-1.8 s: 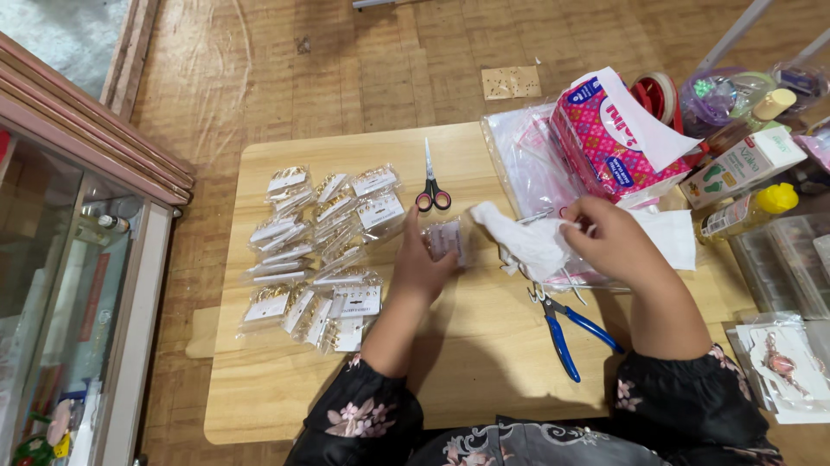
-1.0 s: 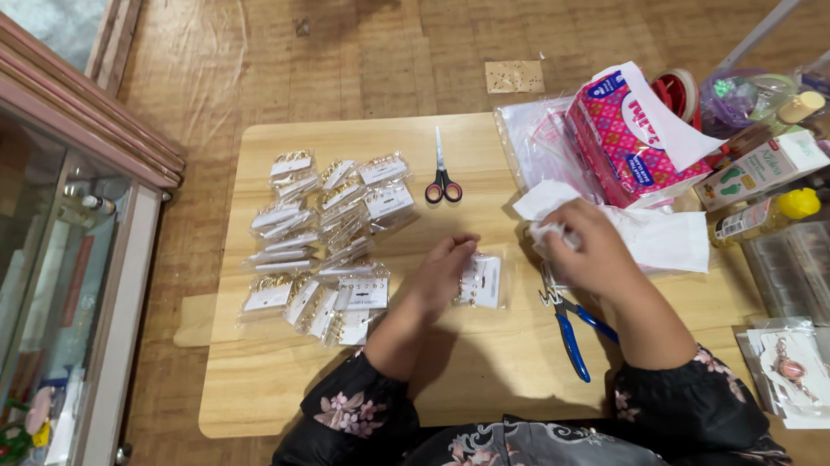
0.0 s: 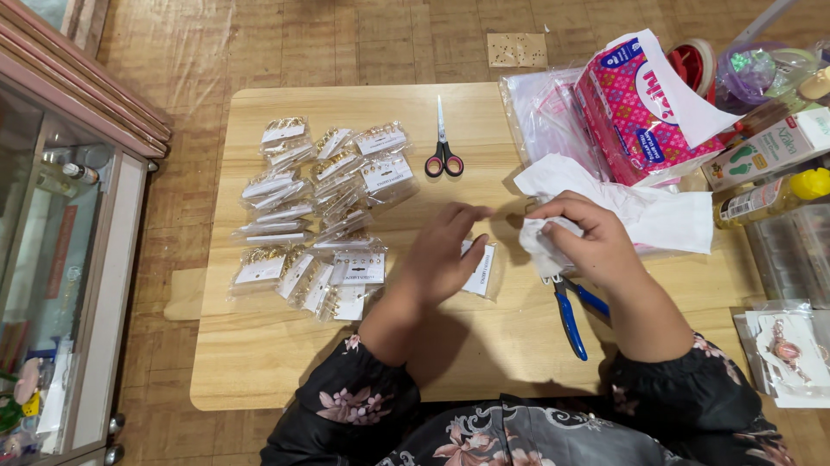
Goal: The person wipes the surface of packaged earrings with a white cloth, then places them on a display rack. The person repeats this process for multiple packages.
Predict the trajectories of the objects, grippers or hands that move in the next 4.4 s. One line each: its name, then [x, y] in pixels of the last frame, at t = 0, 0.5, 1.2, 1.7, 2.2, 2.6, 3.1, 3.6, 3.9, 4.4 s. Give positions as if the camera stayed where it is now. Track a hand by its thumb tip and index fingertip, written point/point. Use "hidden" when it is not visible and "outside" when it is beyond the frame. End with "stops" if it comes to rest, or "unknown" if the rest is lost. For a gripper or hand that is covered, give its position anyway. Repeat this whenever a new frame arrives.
small crumpled white wipe: [545, 243] [499, 265] [507, 237] [499, 251] [495, 257] [499, 270] [495, 275] [496, 271] [506, 285] [505, 284]
left hand: [488, 243]/[488, 218] [480, 258]/[472, 244] [473, 300]/[463, 233] [473, 297]/[473, 242] stops
right hand: [541, 233]/[527, 221] [499, 277]/[496, 267] [515, 251]/[507, 234] [504, 264]/[489, 240] [503, 274]/[484, 255] [501, 289]/[481, 269] [500, 291]/[477, 268] [499, 289]/[479, 266] [501, 294]/[476, 280] [505, 293]/[480, 282]

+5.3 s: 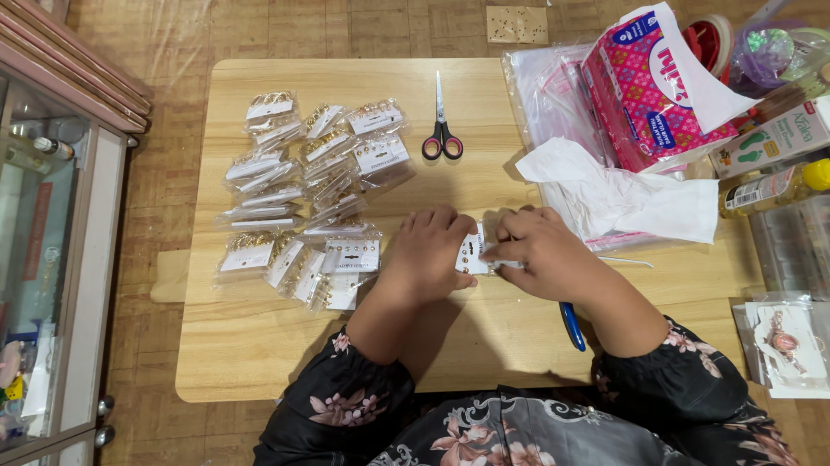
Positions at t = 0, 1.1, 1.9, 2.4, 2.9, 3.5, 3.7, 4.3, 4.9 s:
earring card in clear packet: [471, 251] [466, 251] [471, 253] [470, 255] [462, 236] stops
small crumpled white wipe: [501, 263] [489, 277] [521, 273] [505, 246] [506, 237] [496, 227] [478, 224] [496, 212] [456, 208]
left hand: [471, 283]/[471, 229] [458, 284]/[470, 230] [458, 286]/[472, 232] [457, 285]/[473, 232] [440, 244]/[462, 223] [457, 268]/[464, 262] [457, 272]/[463, 267] [457, 275]/[463, 269] [459, 279]/[465, 268]
right hand: [502, 273]/[481, 258] [489, 286]/[462, 272] [524, 283]/[505, 282] [504, 249]/[491, 237] [509, 243]/[491, 227] [503, 247]/[490, 233] [493, 245]/[474, 232] [497, 237]/[484, 229] [478, 220]/[451, 209]

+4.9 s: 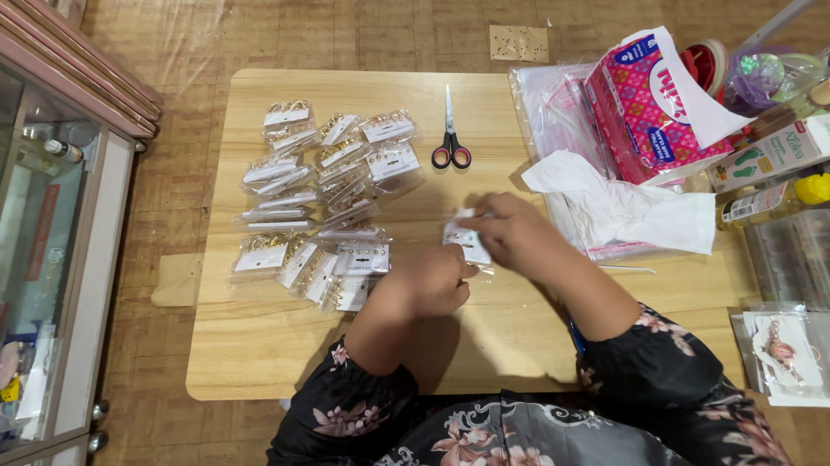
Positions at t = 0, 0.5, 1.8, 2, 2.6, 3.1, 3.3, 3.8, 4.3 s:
earring card in clear packet: [467, 245] [467, 242] [484, 244] [500, 254] [491, 233] [502, 245] [512, 245] [515, 248] [491, 224]
small crumpled white wipe: [463, 220] [502, 230] [517, 235] [522, 233] [509, 211] [497, 222] [523, 205] [543, 232] [551, 230]
left hand: [465, 289]/[470, 279] [464, 283]/[471, 276] [453, 250]/[475, 209] [478, 257]/[486, 236] [496, 241]/[497, 203] [513, 258]/[514, 223] [514, 260]/[516, 223] [509, 259]/[519, 220] [486, 237]/[488, 197]
right hand: [484, 232]/[459, 221] [509, 243]/[504, 236] [521, 240]/[513, 239] [531, 228]/[522, 227] [524, 234]/[513, 208] [517, 237]/[496, 213] [534, 220]/[518, 195] [528, 225]/[526, 184] [552, 208]/[549, 208]

